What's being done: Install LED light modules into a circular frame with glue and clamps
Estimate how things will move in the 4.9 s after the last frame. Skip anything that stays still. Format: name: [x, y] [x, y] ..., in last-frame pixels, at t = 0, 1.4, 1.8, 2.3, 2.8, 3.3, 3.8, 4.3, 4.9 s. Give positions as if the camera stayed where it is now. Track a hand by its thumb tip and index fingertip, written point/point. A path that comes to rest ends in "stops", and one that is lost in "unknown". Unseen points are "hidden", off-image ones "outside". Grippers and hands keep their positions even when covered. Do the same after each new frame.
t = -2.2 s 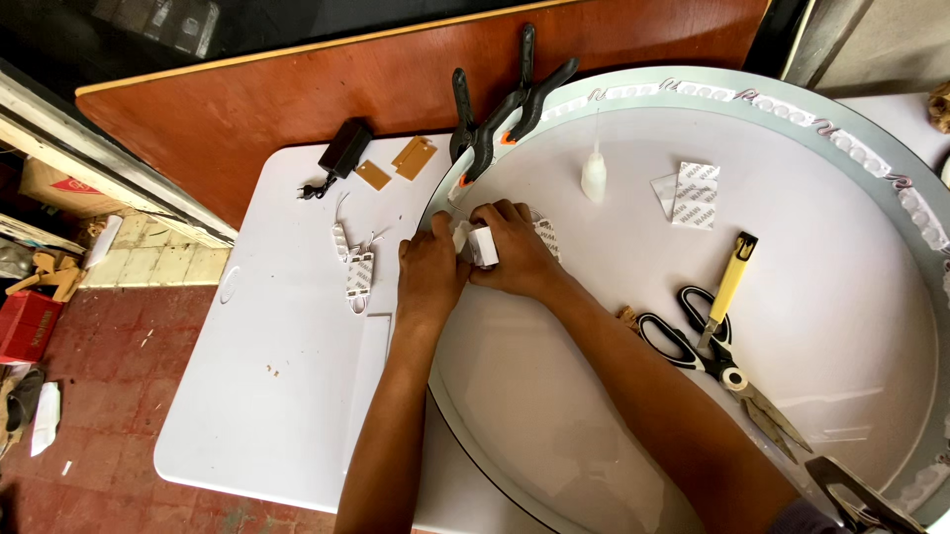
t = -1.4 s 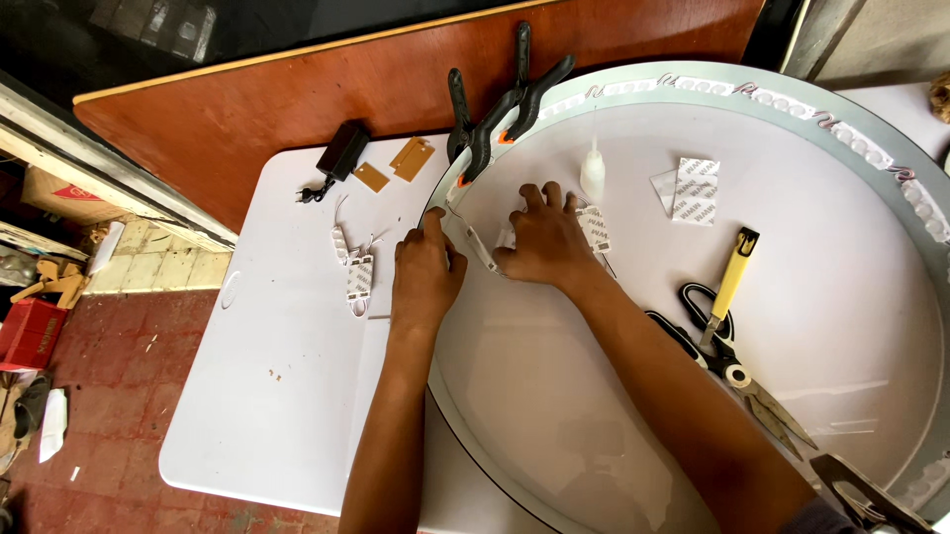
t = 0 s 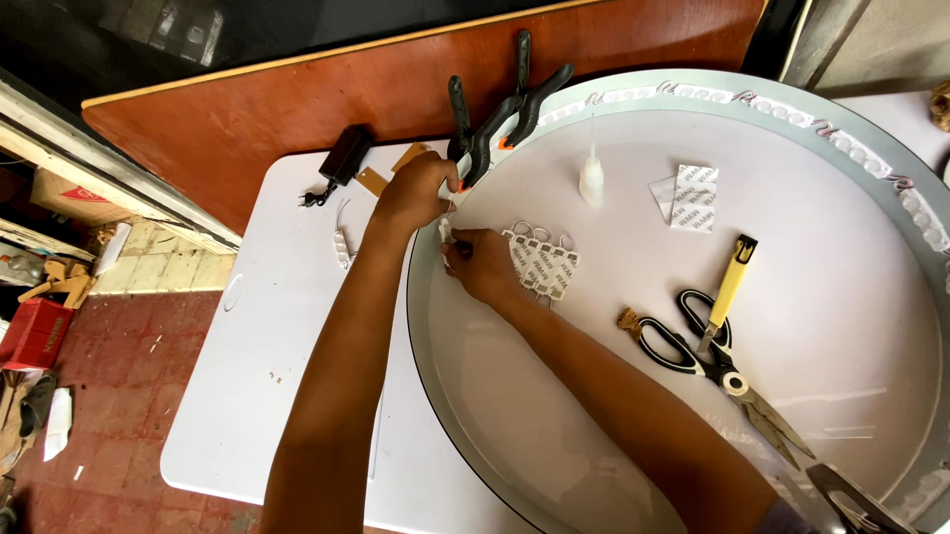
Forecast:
string of white LED modules: [537, 264] [523, 265] [524, 266] [525, 268] [525, 269] [525, 271] [526, 263] [491, 284] [490, 283]
left hand: [452, 206]/[451, 191] [435, 263]/[426, 204] [432, 261]/[427, 205] [433, 261]/[430, 203] [435, 262]/[432, 205] [437, 252]/[429, 203] [434, 261]/[429, 207] [426, 262]/[425, 206] [430, 264]/[396, 207]
right hand: [448, 249]/[448, 237] [430, 241]/[439, 233] [436, 247]/[432, 236] [438, 245]/[437, 233] [439, 243]/[439, 233] [440, 244]/[440, 235] [438, 259]/[437, 241] [457, 246]/[443, 234] [455, 254]/[446, 241]

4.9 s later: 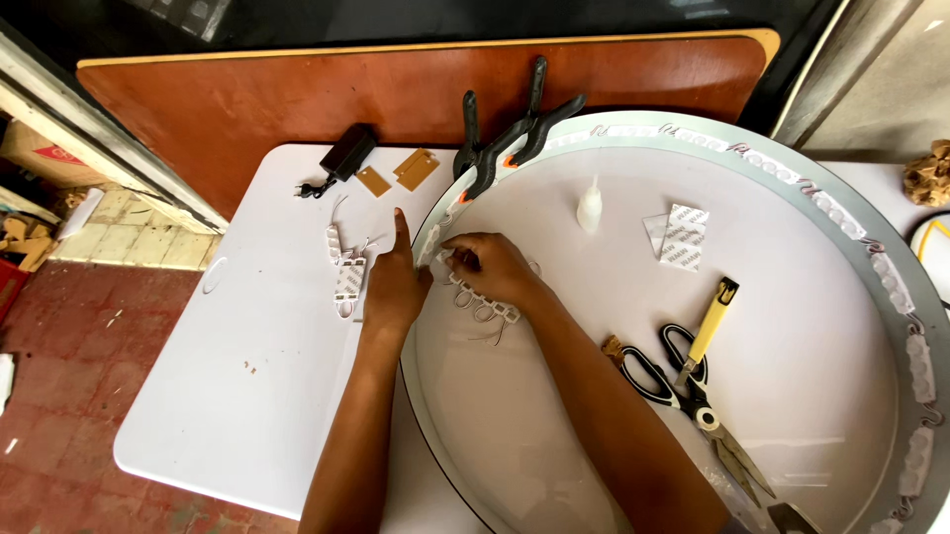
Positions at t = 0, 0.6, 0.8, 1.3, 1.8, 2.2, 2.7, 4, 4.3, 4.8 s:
black spring clamp with orange tips: [537, 122] [537, 122] [537, 122] [537, 122] [537, 122] [537, 122] [537, 122] [514, 61] [438, 185] [419, 210]
left hand: [423, 271]/[398, 211] [433, 274]/[400, 218] [426, 272]/[407, 247] [419, 267]/[414, 256] [422, 264]/[415, 259] [429, 262]/[417, 260] [427, 260]/[419, 257] [428, 259]/[413, 265] [431, 260]/[412, 265] [428, 260]/[410, 251]
right hand: [450, 264]/[442, 250] [452, 263]/[444, 240] [450, 261]/[440, 240] [452, 265]/[439, 239] [452, 264]/[441, 238] [457, 259]/[447, 246] [560, 135]/[580, 134] [521, 44]/outside [443, 173]/[416, 122] [417, 192]/[384, 151]

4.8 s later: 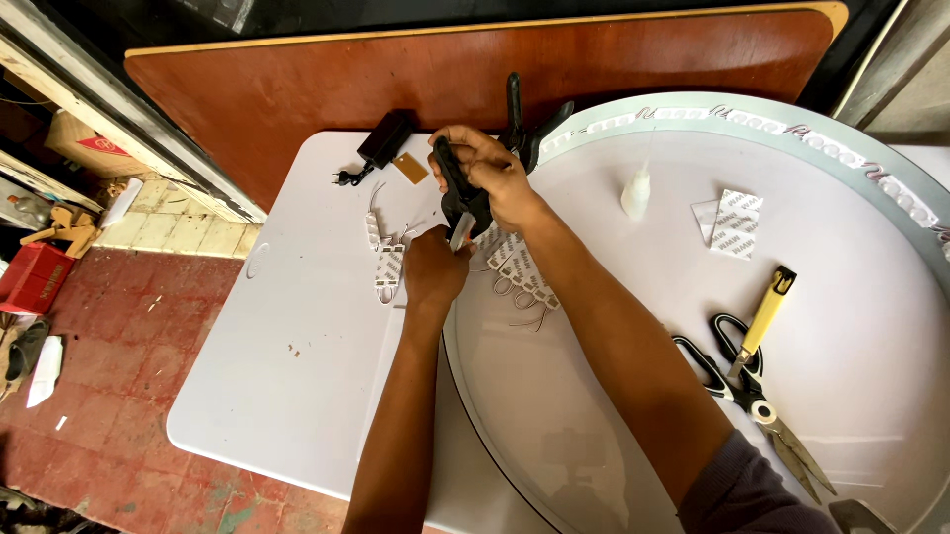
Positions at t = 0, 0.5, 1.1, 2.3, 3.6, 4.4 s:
small white glue bottle: [635, 194] [635, 194] [635, 194] [634, 188] [543, 223] [531, 223]
right hand: [464, 177]/[432, 135] [477, 168]/[444, 133] [488, 144]/[476, 128] [619, 197]/[630, 180] [542, 244]/[538, 232] [528, 238]/[528, 226]

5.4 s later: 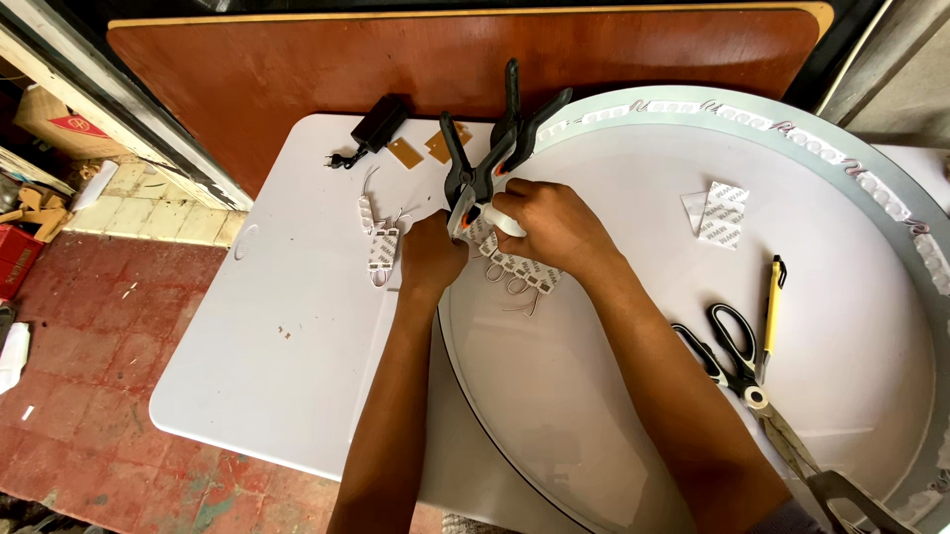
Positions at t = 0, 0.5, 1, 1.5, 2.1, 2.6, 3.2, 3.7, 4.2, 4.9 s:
small white glue bottle: [503, 221] [536, 197] [611, 163] [613, 168] stops
left hand: [455, 243]/[452, 231] [456, 245]/[452, 230] [455, 246]/[449, 229] [453, 244]/[449, 230] [454, 244]/[448, 230] [469, 241]/[449, 228] [493, 222]/[485, 200] [485, 223]/[493, 228] [479, 216]/[484, 226] [483, 221]/[492, 222]
right hand: [499, 234]/[505, 220] [532, 217]/[530, 195] [608, 175]/[622, 165] [609, 149]/[663, 121] [502, 235]/[503, 203] [513, 255]/[515, 219] [516, 233]/[503, 229] [512, 222]/[503, 218] [516, 241]/[506, 235] [511, 240]/[514, 203]

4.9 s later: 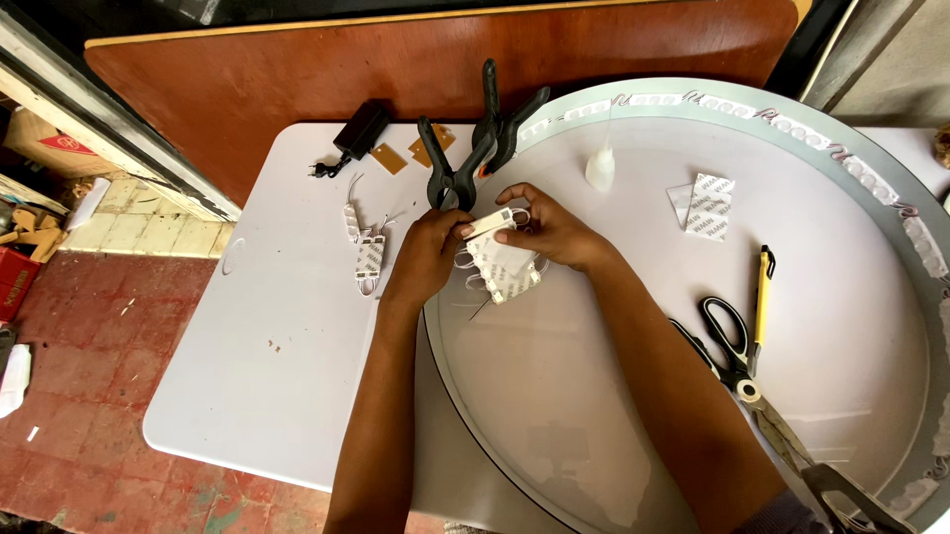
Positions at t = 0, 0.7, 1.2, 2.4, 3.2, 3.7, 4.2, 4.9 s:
string of white LED modules: [502, 261] [551, 289] [558, 301] [497, 359] [493, 357] [494, 357] [492, 357] [493, 346]
left hand: [467, 224]/[477, 225] [477, 239]/[487, 247] [454, 219]/[475, 213] [440, 237]/[460, 234] [452, 306]/[441, 230] [444, 307]/[438, 233] [446, 311]/[441, 237] [445, 305]/[453, 225]
right hand: [497, 242]/[499, 204] [506, 245]/[513, 268] [511, 257]/[500, 259] [436, 296]/[439, 289] [442, 290]/[436, 285] [438, 290]/[434, 286] [442, 287]/[435, 290] [451, 279]/[443, 275]

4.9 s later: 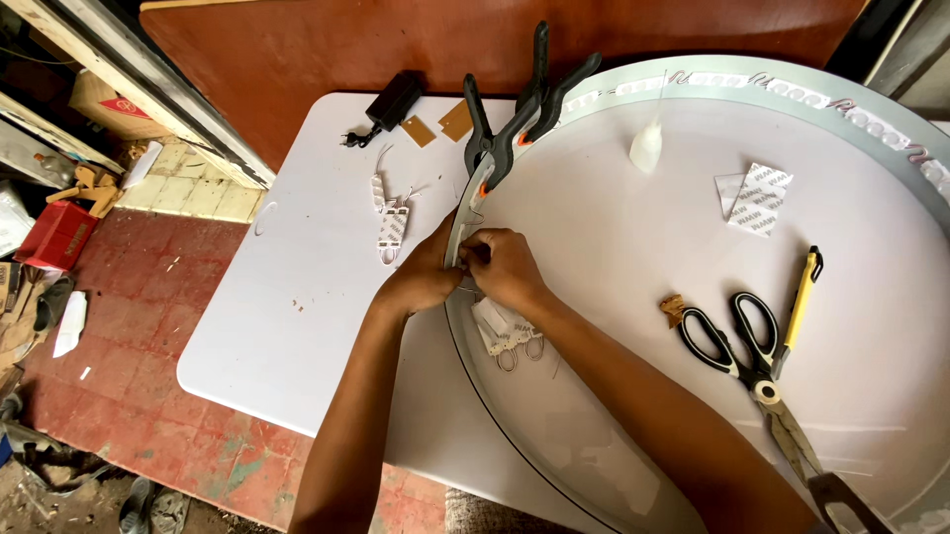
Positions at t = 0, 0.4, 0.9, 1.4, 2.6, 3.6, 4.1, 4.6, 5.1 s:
string of white LED modules: [503, 322] [522, 299] [525, 288] stops
small white glue bottle: [646, 147] [646, 147] [646, 147] [646, 147] [655, 135] [586, 133] [575, 137] [548, 166] [540, 167]
left hand: [457, 276]/[471, 198] [471, 250]/[496, 175] [477, 239]/[497, 169] [489, 246]/[487, 187] [474, 235]/[476, 227] stops
right hand: [467, 252]/[460, 248] [487, 238]/[480, 226] [493, 230]/[488, 216] [493, 234]/[490, 215] [670, 112]/[665, 147] [629, 141]/[622, 133] [592, 150]/[596, 152] [555, 180]/[556, 185] [549, 184]/[551, 187]

